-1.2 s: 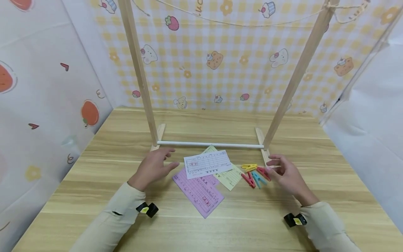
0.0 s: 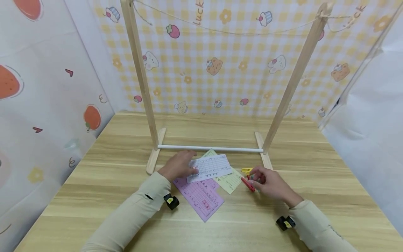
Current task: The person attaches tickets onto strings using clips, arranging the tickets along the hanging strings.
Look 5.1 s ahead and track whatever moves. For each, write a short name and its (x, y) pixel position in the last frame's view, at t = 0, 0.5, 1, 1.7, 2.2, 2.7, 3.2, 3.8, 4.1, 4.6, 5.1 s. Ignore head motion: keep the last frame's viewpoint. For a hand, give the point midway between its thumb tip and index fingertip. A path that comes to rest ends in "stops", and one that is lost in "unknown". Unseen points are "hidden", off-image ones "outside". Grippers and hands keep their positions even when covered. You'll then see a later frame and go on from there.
white paper ticket: (210, 168) (209, 168) (208, 169) (206, 166) (206, 164) (205, 160) (200, 158) (194, 157) (195, 154) (196, 148) (196, 141)
red plastic clip: (248, 184) (248, 184) (247, 182) (247, 182) (246, 181) (245, 179) (244, 174) (240, 169) (238, 164) (234, 157) (232, 150)
left hand: (195, 164) (196, 166) (193, 166) (191, 163) (192, 160) (191, 157) (185, 155) (178, 155) (178, 153) (179, 148) (177, 143)
right hand: (248, 180) (246, 183) (247, 187) (245, 189) (246, 188) (246, 186) (245, 180) (241, 176) (238, 171) (232, 162) (230, 155)

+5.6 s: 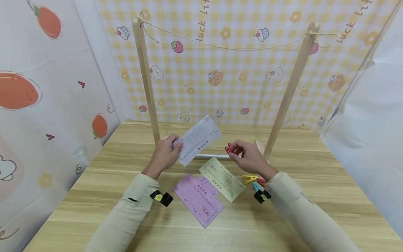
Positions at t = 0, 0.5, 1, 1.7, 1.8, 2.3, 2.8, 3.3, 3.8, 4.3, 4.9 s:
white paper ticket: (197, 140) (196, 131) (193, 122) (190, 114) (189, 112) (185, 104) (182, 98) (180, 94) (181, 91) (178, 86) (177, 80)
red plastic clip: (230, 149) (225, 142) (221, 136) (213, 128) (212, 127) (210, 117) (208, 107) (207, 103) (203, 96) (197, 87) (195, 70)
left hand: (179, 143) (178, 138) (176, 131) (174, 124) (173, 124) (168, 117) (167, 112) (165, 108) (164, 104) (163, 100) (162, 95)
right hand: (227, 155) (222, 148) (219, 142) (210, 132) (209, 130) (208, 118) (205, 107) (204, 100) (200, 93) (193, 79) (192, 58)

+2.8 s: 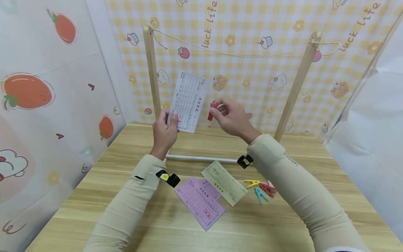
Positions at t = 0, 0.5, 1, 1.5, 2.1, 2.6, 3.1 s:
white paper ticket: (188, 102) (186, 98) (187, 94) (184, 90) (183, 84) (181, 78) (181, 75)
red plastic clip: (212, 111) (211, 106) (208, 100) (202, 91) (201, 75) (197, 63) (195, 44)
left hand: (173, 114) (171, 111) (171, 107) (169, 103) (168, 98) (167, 92) (165, 90)
right hand: (210, 110) (209, 104) (206, 97) (199, 83) (199, 64) (196, 50) (193, 32)

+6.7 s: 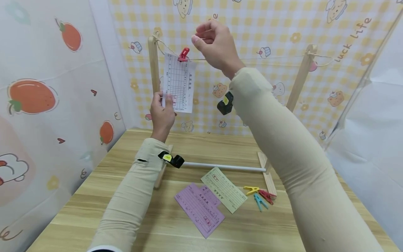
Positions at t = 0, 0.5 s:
right hand: (192, 34) (209, 44)

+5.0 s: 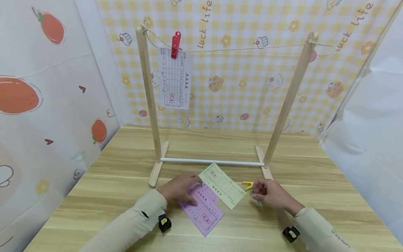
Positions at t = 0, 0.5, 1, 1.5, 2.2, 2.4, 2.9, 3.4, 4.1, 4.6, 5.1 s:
purple paper ticket: (200, 210) (199, 210) (200, 208) (200, 207) (201, 199) (202, 201) (203, 198) (203, 192) (210, 175) (210, 165) (210, 159)
blue plastic clip: (258, 200) (258, 197) (258, 195) (259, 194) (258, 194) (257, 194) (257, 189) (255, 185) (255, 180) (251, 175) (246, 167)
left hand: (197, 195) (197, 196) (195, 199) (196, 197) (196, 194) (196, 193) (199, 189) (195, 185) (197, 174) (197, 167) (197, 161)
right hand: (251, 196) (251, 198) (252, 199) (255, 200) (255, 199) (255, 196) (254, 192) (253, 188) (252, 182) (248, 176) (244, 169)

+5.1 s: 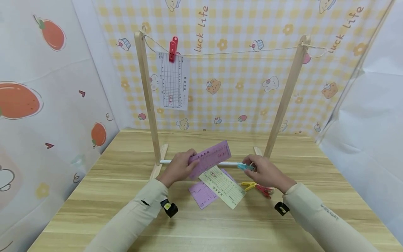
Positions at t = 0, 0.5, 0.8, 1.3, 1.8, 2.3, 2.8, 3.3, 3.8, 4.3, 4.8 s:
purple paper ticket: (209, 160) (209, 153) (209, 148) (210, 141) (212, 136) (212, 129) (212, 123) (212, 118) (213, 113) (212, 106) (211, 101)
blue plastic clip: (244, 167) (242, 162) (239, 156) (234, 151) (233, 145) (232, 139) (231, 132) (231, 126) (228, 116) (227, 109) (226, 102)
left hand: (196, 162) (197, 156) (197, 152) (198, 145) (199, 140) (199, 135) (198, 130) (199, 126) (199, 121) (198, 116) (199, 111)
right hand: (242, 170) (239, 162) (238, 157) (235, 152) (232, 145) (232, 137) (230, 130) (230, 119) (228, 109) (227, 101) (227, 93)

